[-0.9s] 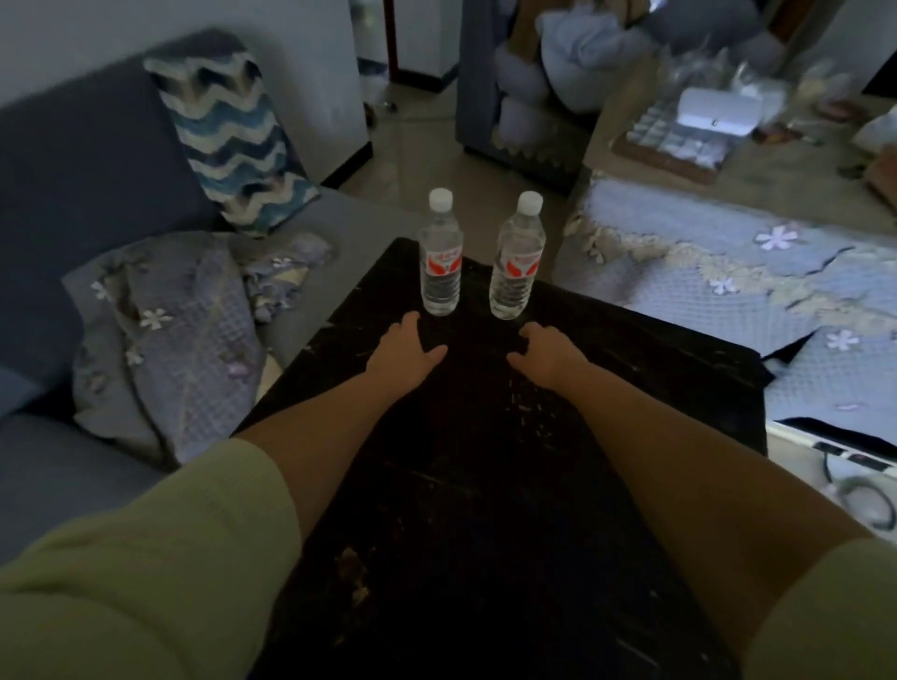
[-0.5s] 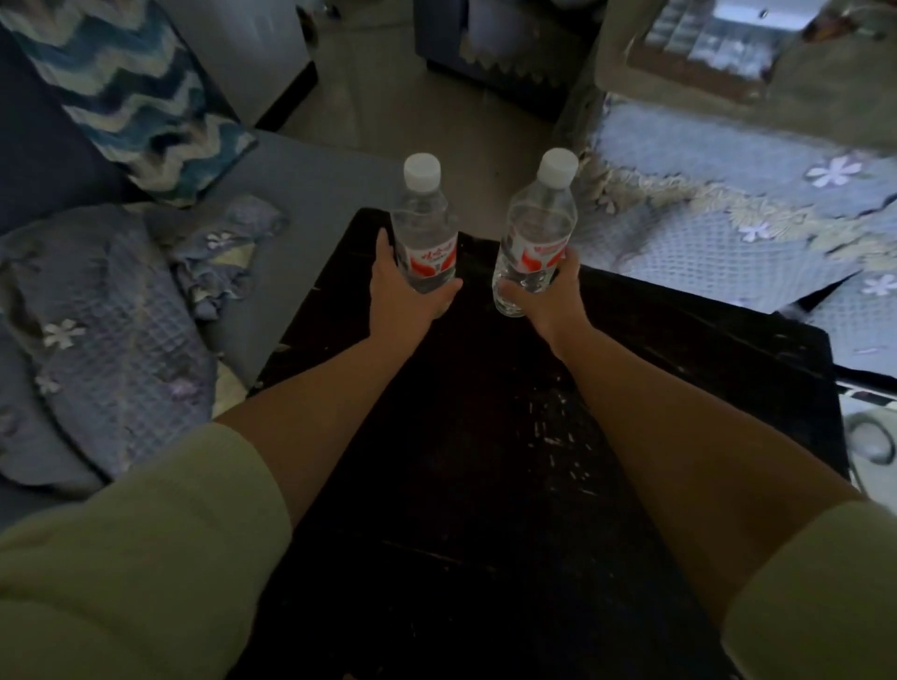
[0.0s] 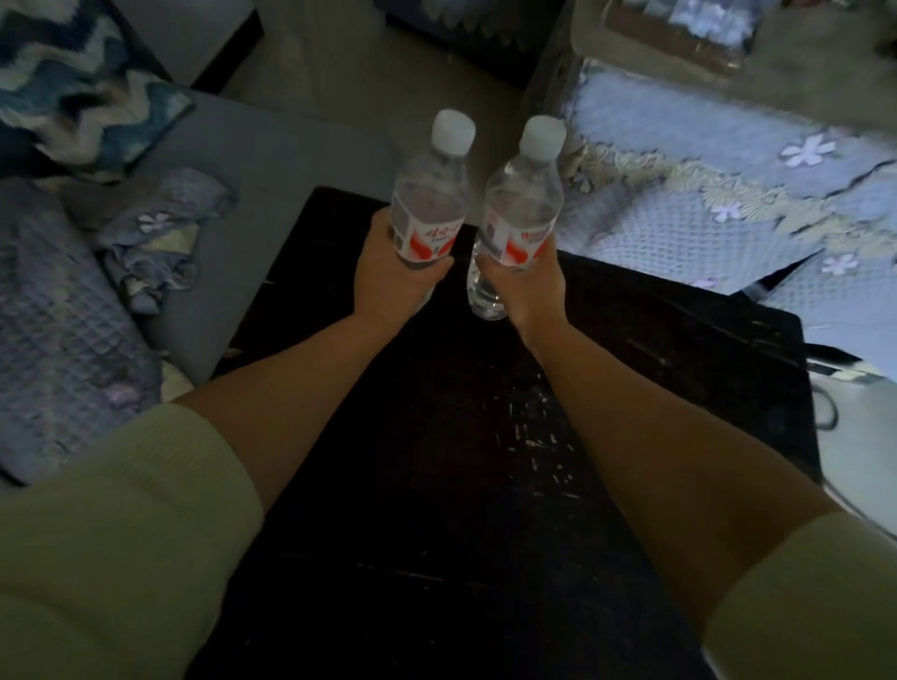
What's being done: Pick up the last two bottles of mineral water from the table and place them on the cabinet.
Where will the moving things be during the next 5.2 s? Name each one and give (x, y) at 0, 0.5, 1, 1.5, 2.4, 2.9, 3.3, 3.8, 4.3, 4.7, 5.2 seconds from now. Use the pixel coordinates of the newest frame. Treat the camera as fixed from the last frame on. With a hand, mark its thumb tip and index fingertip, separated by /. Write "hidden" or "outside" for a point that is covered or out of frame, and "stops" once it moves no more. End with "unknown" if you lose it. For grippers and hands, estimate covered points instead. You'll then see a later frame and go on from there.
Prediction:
clear water bottle with red label: (428, 217) (526, 308) outside hidden hidden hidden hidden hidden hidden hidden hidden
clear water bottle with red label: (516, 222) (665, 335) outside hidden hidden hidden hidden hidden hidden hidden hidden
left hand: (450, 263)/(405, 219) (543, 344)/(495, 293) outside unknown
right hand: (475, 253)/(517, 231) (603, 346)/(651, 317) outside unknown

